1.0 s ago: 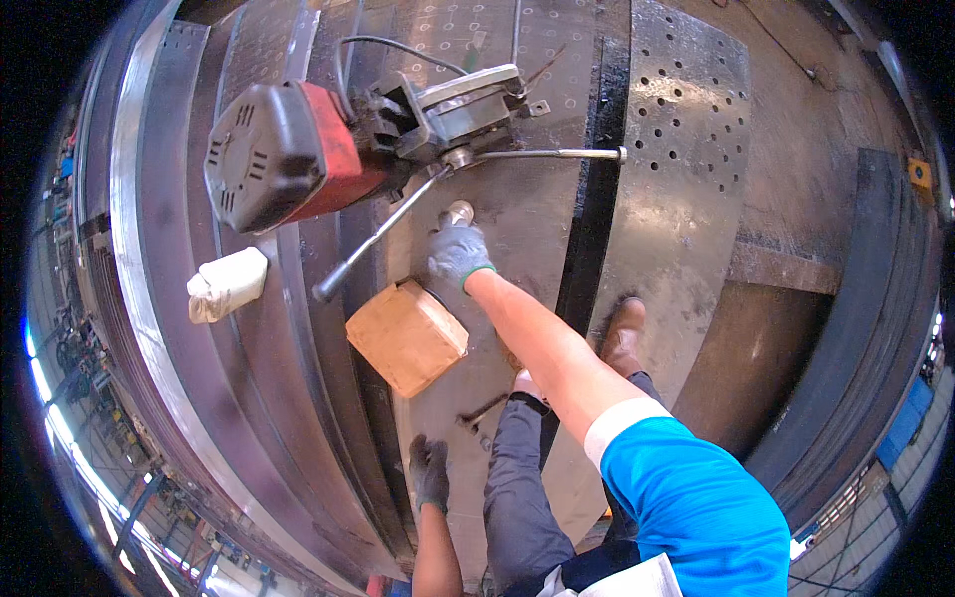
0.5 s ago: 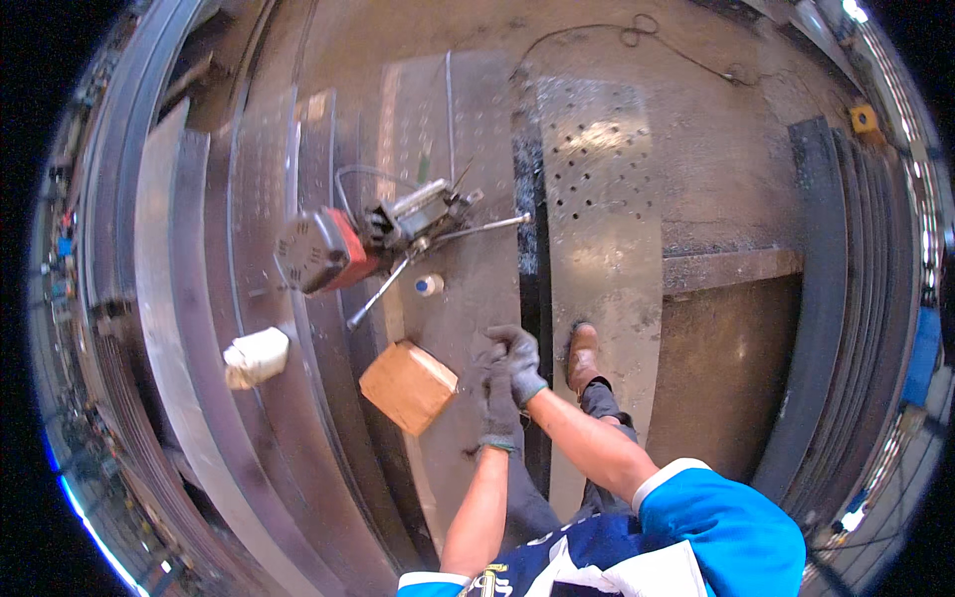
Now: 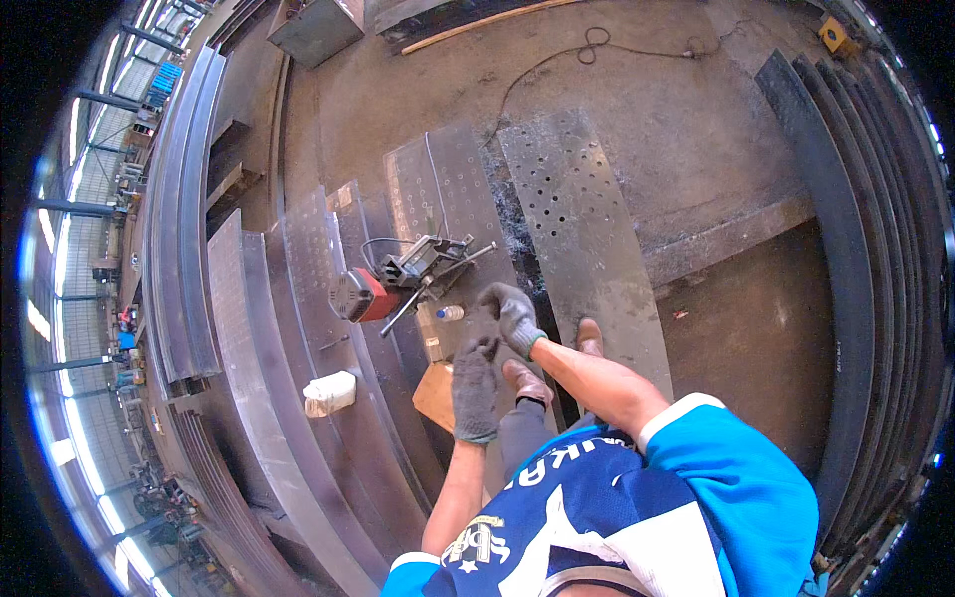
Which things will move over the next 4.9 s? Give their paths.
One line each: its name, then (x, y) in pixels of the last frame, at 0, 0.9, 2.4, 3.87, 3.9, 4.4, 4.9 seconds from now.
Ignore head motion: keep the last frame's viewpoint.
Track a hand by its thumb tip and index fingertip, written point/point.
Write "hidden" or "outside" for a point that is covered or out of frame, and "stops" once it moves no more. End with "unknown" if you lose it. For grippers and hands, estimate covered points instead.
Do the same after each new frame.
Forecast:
pair of grey work gloves with green cuffs: hidden (527, 421) (513, 476) (447, 444) (443, 441) (455, 402) (458, 394)
left hand: (496, 366)/(489, 343) (558, 462)/(559, 459) (526, 491)/(514, 496) (461, 449)/(448, 455) (454, 446)/(440, 450) (471, 388)/(457, 390) (552, 468)/(539, 473)
right hand: (490, 306)/(483, 307) (482, 344)/(494, 352) (500, 453)/(506, 457) (568, 267)/(574, 269) (576, 261)/(583, 264) (540, 306)/(547, 306) (543, 419)/(540, 425)

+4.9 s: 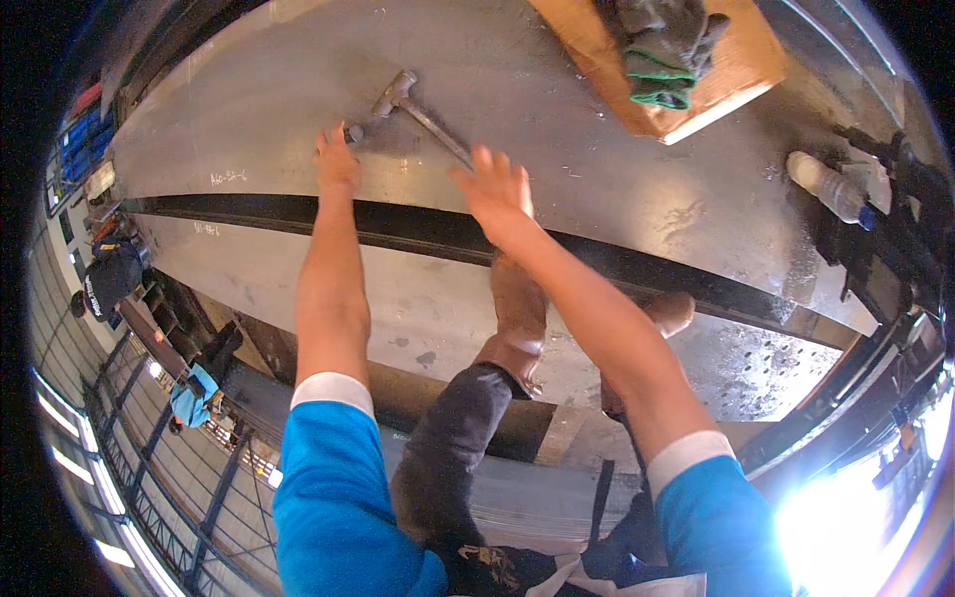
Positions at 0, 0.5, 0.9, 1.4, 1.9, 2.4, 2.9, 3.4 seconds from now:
metal hammer: (427, 122) (451, 98) (517, 77) (544, 88) (544, 88) (544, 88) hidden hidden
short metal cutter bit: (352, 134) (412, 137) (513, 96) (513, 96) (513, 96) (513, 96) hidden hidden
left hand: (349, 152)/(341, 123) (432, 141)/(406, 147) (502, 103)/(487, 108) (440, 347)/(423, 318) (514, 496)/(514, 471) (674, 511)/(702, 484) (769, 561)/(776, 562) (652, 591)/outside
right hand: (475, 193)/(460, 176) (489, 135)/(480, 128) (575, 133)/(559, 116) (652, 500)/(657, 489) (512, 503)/(511, 492) outside (463, 573)/(463, 573) (533, 493)/(532, 486)

